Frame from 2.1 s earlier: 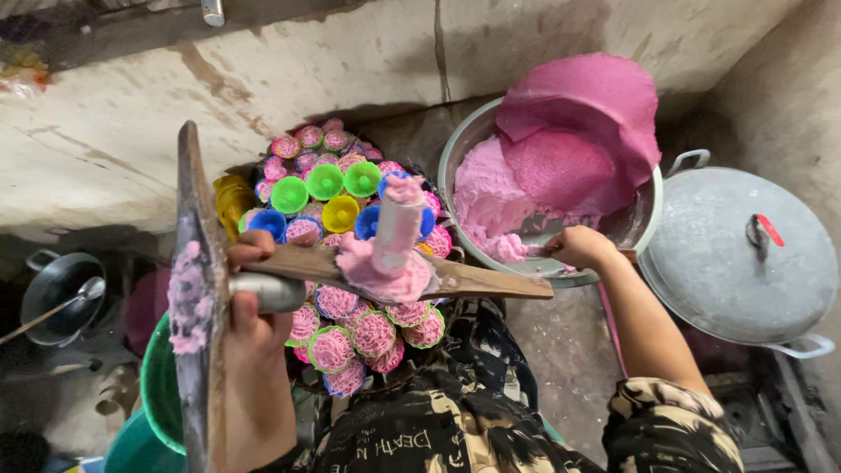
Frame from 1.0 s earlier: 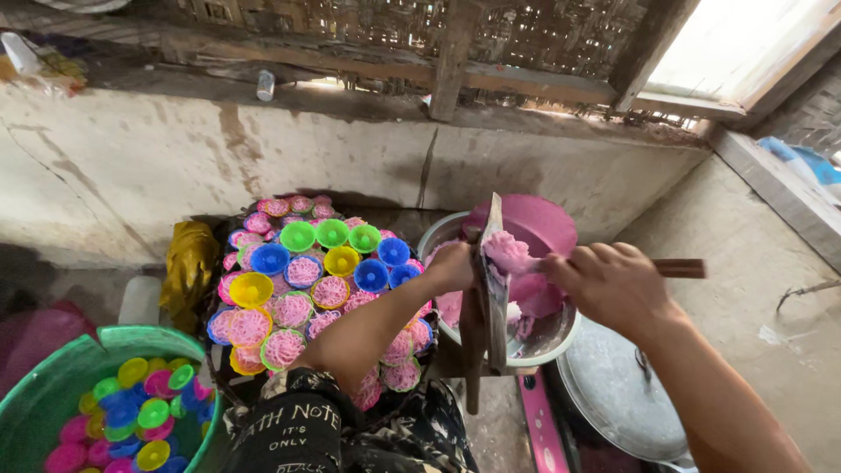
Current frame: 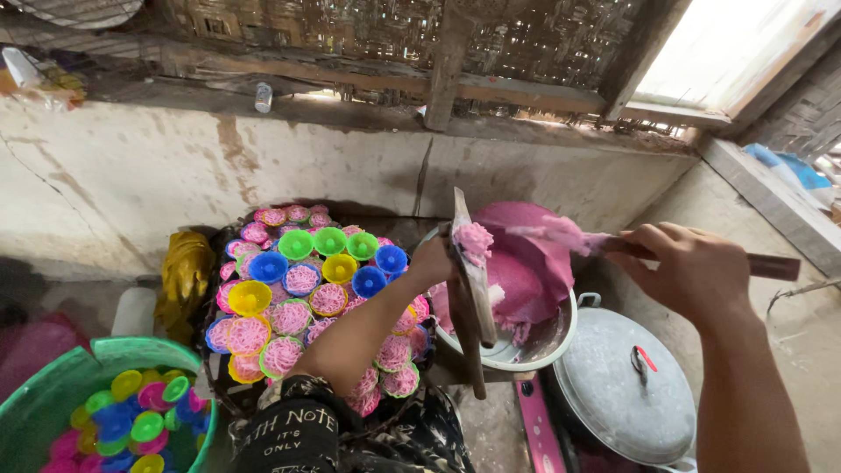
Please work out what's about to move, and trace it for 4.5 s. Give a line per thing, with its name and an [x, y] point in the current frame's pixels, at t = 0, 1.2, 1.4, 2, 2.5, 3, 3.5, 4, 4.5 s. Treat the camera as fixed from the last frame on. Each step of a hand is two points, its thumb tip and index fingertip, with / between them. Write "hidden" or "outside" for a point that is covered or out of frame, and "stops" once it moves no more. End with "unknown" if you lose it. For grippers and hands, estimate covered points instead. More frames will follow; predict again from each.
wooden press handle with metal cylinder: [470, 263] [488, 280] [492, 290] [472, 238] [484, 243] [487, 256] [486, 258] [500, 280] [419, 212]
wooden press handle with white plunger: [464, 309] [472, 327] [466, 329] [481, 297] [479, 297] [486, 322] [487, 330] [469, 326] [471, 314]
wooden-handled spatula: [644, 247] [620, 258] [601, 263] [578, 250] [558, 283] [559, 278] [567, 282] [558, 283] [545, 302]
left hand: [470, 260]/[466, 247] [472, 268]/[473, 263] [477, 282]/[474, 275] [474, 239]/[470, 222] [480, 242]/[478, 233] [486, 253]/[483, 250] [485, 259]/[483, 255] [493, 271]/[489, 262] [432, 247]/[443, 237]
right hand: [601, 251]/[622, 240] [585, 264]/[603, 253] [557, 275]/[567, 265] [591, 269]/[594, 262] [562, 288]/[566, 287] [558, 288]/[569, 283] [557, 291]/[571, 288] [558, 293]/[570, 286] [538, 311]/[544, 301]

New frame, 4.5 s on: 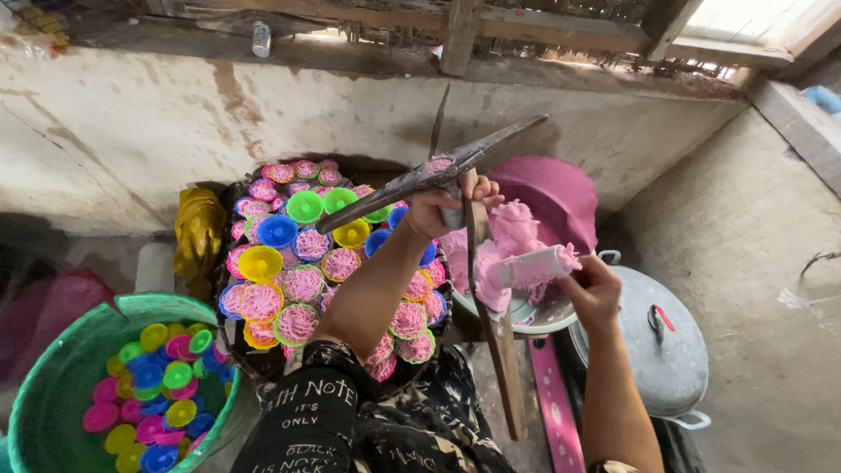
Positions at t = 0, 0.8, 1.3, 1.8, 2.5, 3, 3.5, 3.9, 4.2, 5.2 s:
wooden press handle with metal cylinder: [438, 171] [496, 230] [543, 290] [436, 247] [402, 321] [201, 210] [274, 260] [289, 250] [296, 246] [375, 256]
wooden press handle with white plunger: [493, 279] [544, 205] [516, 197] [478, 162] [475, 242] [382, 297] [369, 206] [294, 220] [301, 216] [400, 207]
wooden-handled spatula: [568, 263] [565, 288] [564, 277] [564, 267] [597, 284] hidden hidden hidden hidden hidden
left hand: [452, 209]/[463, 198] [502, 222]/[499, 191] [528, 266]/[524, 267] [445, 237]/[440, 209] [398, 307]/[412, 267] [277, 238]/[285, 217] [270, 281]/[268, 251] [282, 274]/[267, 261] [293, 265]/[278, 255] [296, 146]/[341, 69]
right hand: [559, 272]/[566, 262] [570, 300]/[570, 298] [539, 295]/[540, 288] [566, 277]/[569, 276] [560, 264]/[571, 259] [448, 301]/[407, 265] [362, 260]/[393, 145] [323, 299]/[292, 213] [319, 286]/[306, 180] [412, 225]/[364, 264]

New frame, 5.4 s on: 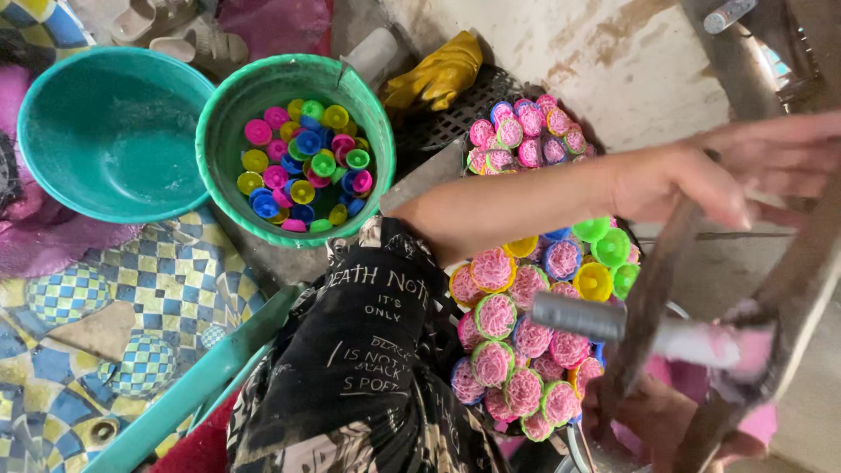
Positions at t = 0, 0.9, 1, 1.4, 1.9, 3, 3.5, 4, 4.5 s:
wooden press handle with metal cylinder: [633, 326] [581, 240] [591, 242] [583, 258] [584, 262] [608, 219] [598, 230] [610, 248] [723, 323]
wooden press handle with white plunger: [756, 348] [648, 247] [652, 251] [640, 265] [641, 272] [648, 215] [631, 231] [642, 245] [770, 343]
left hand: [731, 213]/[837, 142] [616, 21]/[685, 56] [627, 30]/[689, 64] [611, 47]/[664, 85] [627, 34]/[698, 79] [625, 7]/[668, 44] [606, 23]/[642, 67] [616, 37]/[676, 73] [673, 319]/[681, 299]
right hand: [737, 428]/[601, 339] [652, 334]/[592, 276] [658, 337]/[608, 278] [643, 351]/[603, 296] [647, 367]/[600, 307] [665, 278]/[627, 291] [646, 289]/[622, 307] [658, 310]/[626, 319] [760, 377]/[746, 353]

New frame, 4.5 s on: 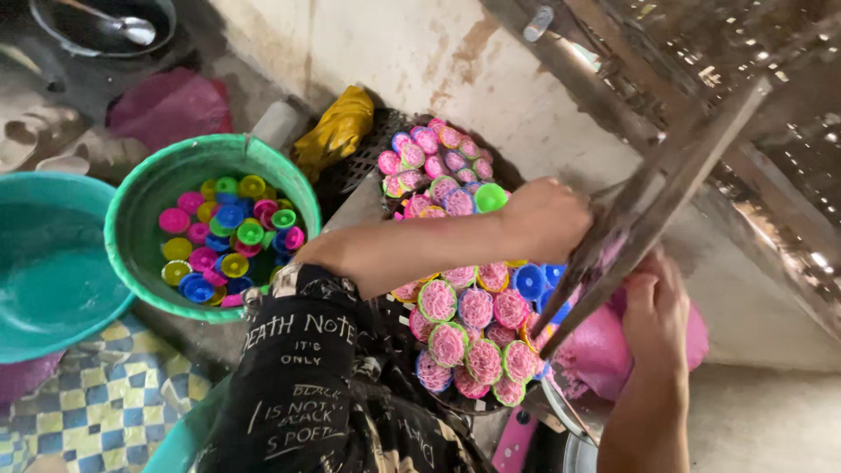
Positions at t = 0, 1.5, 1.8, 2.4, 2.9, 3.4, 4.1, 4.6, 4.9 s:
wooden press handle with metal cylinder: [607, 236] [443, 185] [454, 182] [515, 234] [571, 290] [621, 365] [636, 353] [655, 394] [634, 359]
wooden press handle with white plunger: [640, 236] [526, 266] [509, 271] [547, 319] [585, 368] [571, 382] [575, 380] [585, 398] [571, 380]
wooden-handled spatula: hidden [543, 395] [601, 378] [539, 372] [662, 395] [724, 440] outside outside outside
left hand: [572, 248]/[573, 231] [455, 212]/[460, 198] [455, 217]/[469, 196] [514, 262]/[525, 238] [584, 321]/[595, 302] [613, 362]/[620, 348] [624, 355]/[622, 336] [651, 391]/[643, 369] [632, 347]/[627, 333]
right hand: [642, 263]/[631, 254] [551, 408]/[550, 409] [586, 373]/[583, 358] [528, 374]/[524, 360] [665, 412]/[654, 397] [725, 454]/[727, 430] outside [727, 446]/[746, 452] outside

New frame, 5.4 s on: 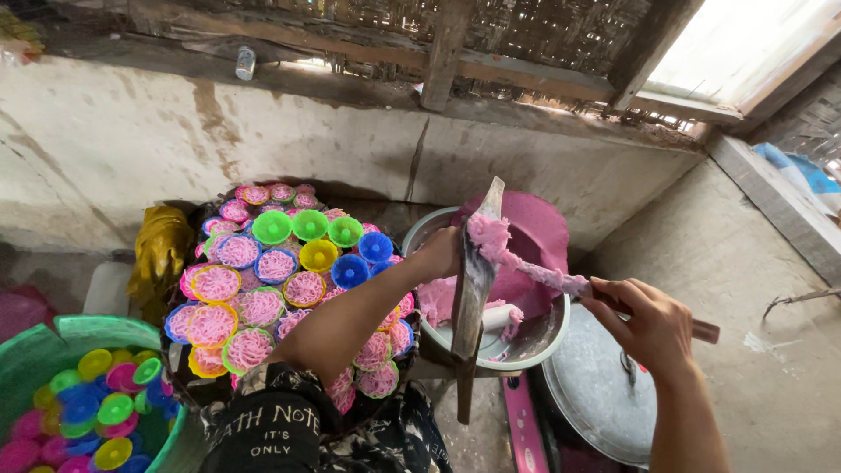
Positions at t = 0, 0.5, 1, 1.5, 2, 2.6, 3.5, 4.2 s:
wooden press handle with metal cylinder: [477, 263] [510, 298] [503, 280] [496, 271] [474, 261] [454, 240] outside outside
wooden press handle with white plunger: [467, 328] [460, 335] [456, 334] [470, 330] [451, 320] [447, 319] [48, 406] [57, 413]
wooden-handled spatula: [605, 294] [660, 305] [618, 290] [535, 291] [540, 314] [526, 302] [488, 344] [487, 352]
round tray stacked with colorful molds: [292, 297] [292, 297] [292, 297] [292, 297] [292, 297] [292, 297] [292, 297] [299, 316]
left hand: [479, 257]/[481, 246] [503, 294]/[494, 278] [494, 276]/[485, 263] [486, 273]/[478, 264] [461, 252]/[457, 250] [451, 239]/[446, 237] outside outside
right hand: [590, 302]/[598, 283] [607, 305]/[618, 295] [568, 289]/[569, 274] [537, 305]/[537, 295] [527, 314]/[540, 304] [524, 304]/[534, 293] [450, 307]/[446, 302] [441, 283]/[425, 286]

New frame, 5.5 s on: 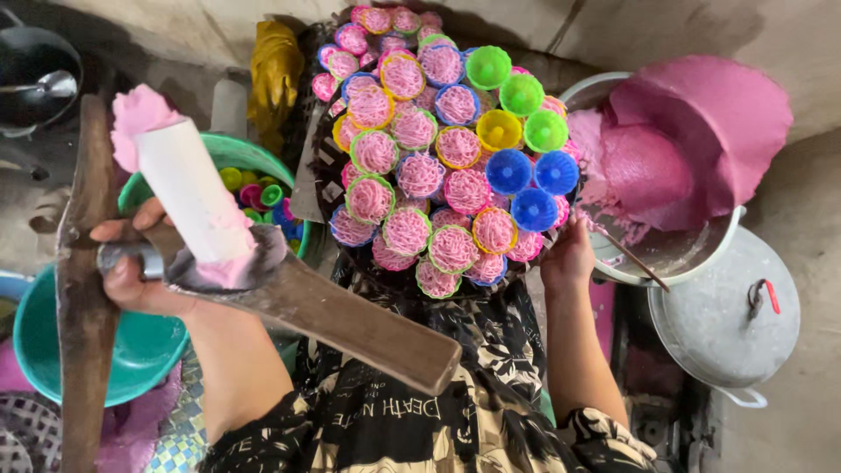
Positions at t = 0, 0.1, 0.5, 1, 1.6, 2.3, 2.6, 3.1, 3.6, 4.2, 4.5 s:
wooden press handle with metal cylinder: [89, 263] [87, 257] [84, 269] [91, 267] [81, 269] [86, 255] [82, 210] [374, 174] [466, 163] [488, 170] [313, 235]
wooden press handle with white plunger: [230, 260] [224, 259] [236, 265] [255, 265] [248, 271] [269, 248] [307, 232] [628, 258] [627, 178] [592, 180] [370, 208]
left hand: [126, 268]/[108, 253] [122, 268]/[102, 253] [128, 278]/[102, 261] [134, 265]/[111, 244] [130, 272]/[101, 250] [141, 247]/[113, 222] [155, 212]/[128, 175] [358, 233]/[426, 92] [437, 181]/[448, 149] [481, 178]/[488, 146] [362, 216]/[356, 169]
right hand: [585, 220]/[563, 210] [587, 209]/[562, 198] [583, 173]/[560, 163] [560, 249]/[540, 227] [595, 186]/[565, 182] [546, 242]/[531, 223] [603, 262]/[586, 249] [692, 278]/[630, 181] [565, 217]/[714, 96] [519, 234]/[643, 119] [490, 205]/[511, 173]

